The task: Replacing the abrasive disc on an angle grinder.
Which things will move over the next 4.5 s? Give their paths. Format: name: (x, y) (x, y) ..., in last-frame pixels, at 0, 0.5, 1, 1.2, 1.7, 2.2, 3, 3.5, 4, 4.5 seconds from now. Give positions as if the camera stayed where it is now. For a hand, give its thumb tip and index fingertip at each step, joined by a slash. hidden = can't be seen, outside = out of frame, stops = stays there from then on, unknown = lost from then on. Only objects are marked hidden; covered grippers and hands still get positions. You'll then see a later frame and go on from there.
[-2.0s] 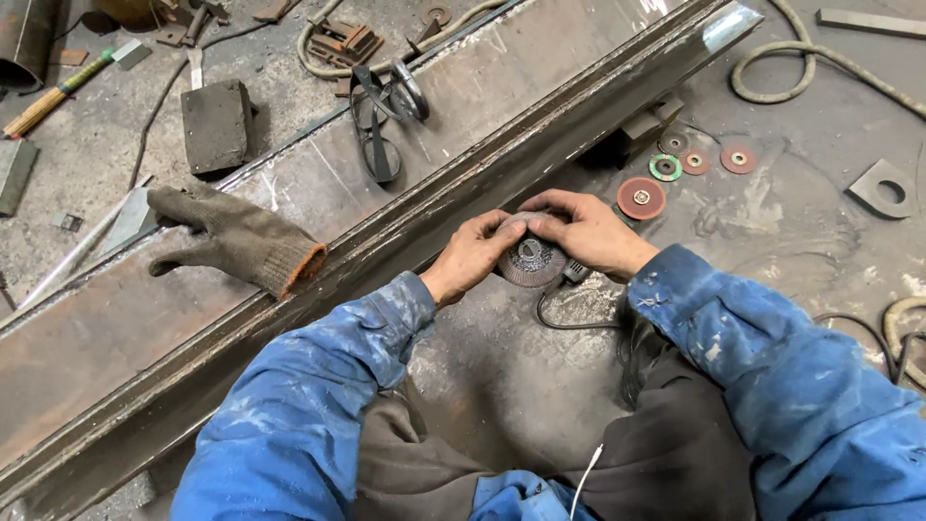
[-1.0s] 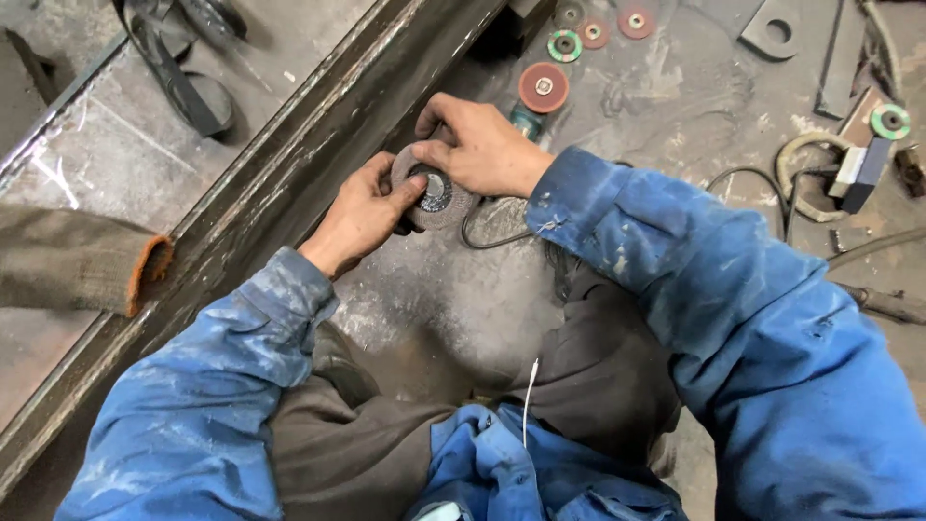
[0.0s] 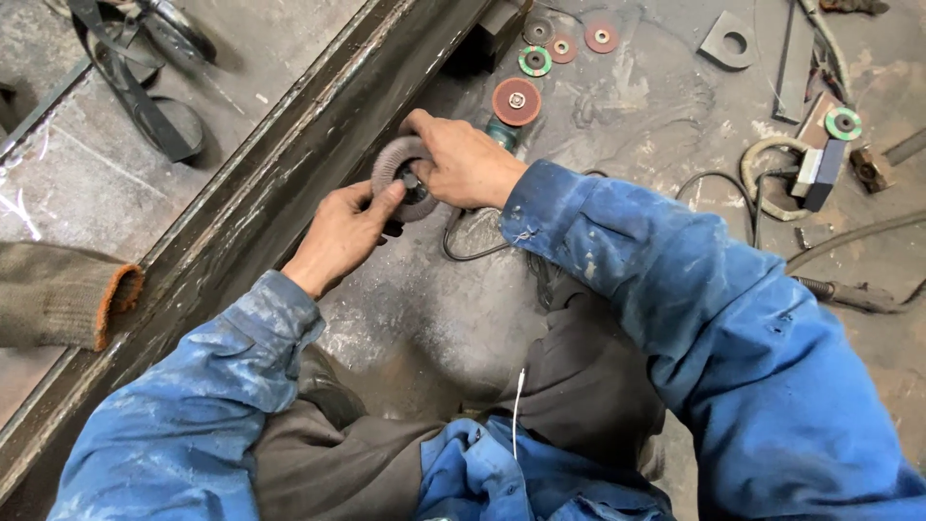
gray-brown abrasive flap disc: (408, 179) (406, 185) (396, 172) (399, 179) (398, 184) (396, 180) (385, 182) (397, 187) (388, 167) (397, 177)
left hand: (400, 187)/(400, 199) (401, 193)/(383, 195) (386, 174)/(387, 178) (392, 177)/(391, 188) (388, 175)/(381, 183) (388, 173)/(386, 172) (389, 182)/(386, 178) (404, 196)/(400, 186) (387, 169)/(389, 159) (391, 180)/(380, 168)
right hand: (420, 166)/(409, 128) (407, 172)/(387, 140) (415, 167)/(413, 125) (413, 166)/(391, 130) (410, 172)/(413, 139) (410, 177)/(417, 139) (407, 169)/(403, 137) (399, 169)/(390, 140) (406, 169)/(409, 129) (409, 170)/(412, 133)

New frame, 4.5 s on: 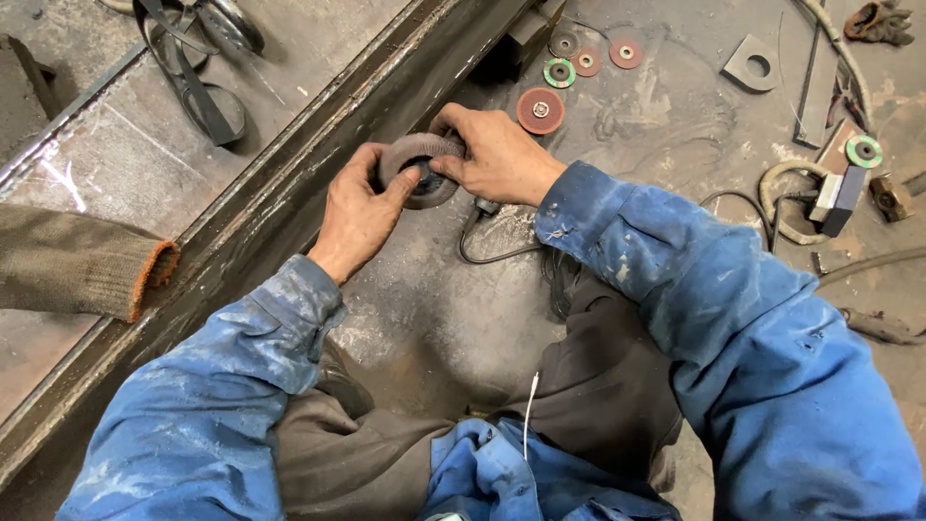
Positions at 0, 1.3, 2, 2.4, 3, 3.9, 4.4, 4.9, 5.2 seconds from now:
gray-brown abrasive flap disc: (421, 171) (425, 182) (436, 189) (419, 173) (424, 177) (424, 183) (420, 176) (432, 190) (426, 184)
left hand: (415, 173)/(404, 161) (417, 171)/(415, 167) (426, 186)/(416, 174) (407, 181)/(397, 168) (413, 178)/(408, 172) (421, 176)/(420, 174) (392, 169)/(385, 152) (413, 174)/(414, 169) (395, 176)/(395, 160)
right hand: (434, 165)/(439, 128) (436, 171)/(435, 129) (436, 170)/(426, 133) (435, 168)/(438, 124) (436, 176)/(438, 127) (436, 173)/(428, 146) (441, 166)/(449, 133) (431, 172)/(422, 133) (440, 159)/(438, 133)

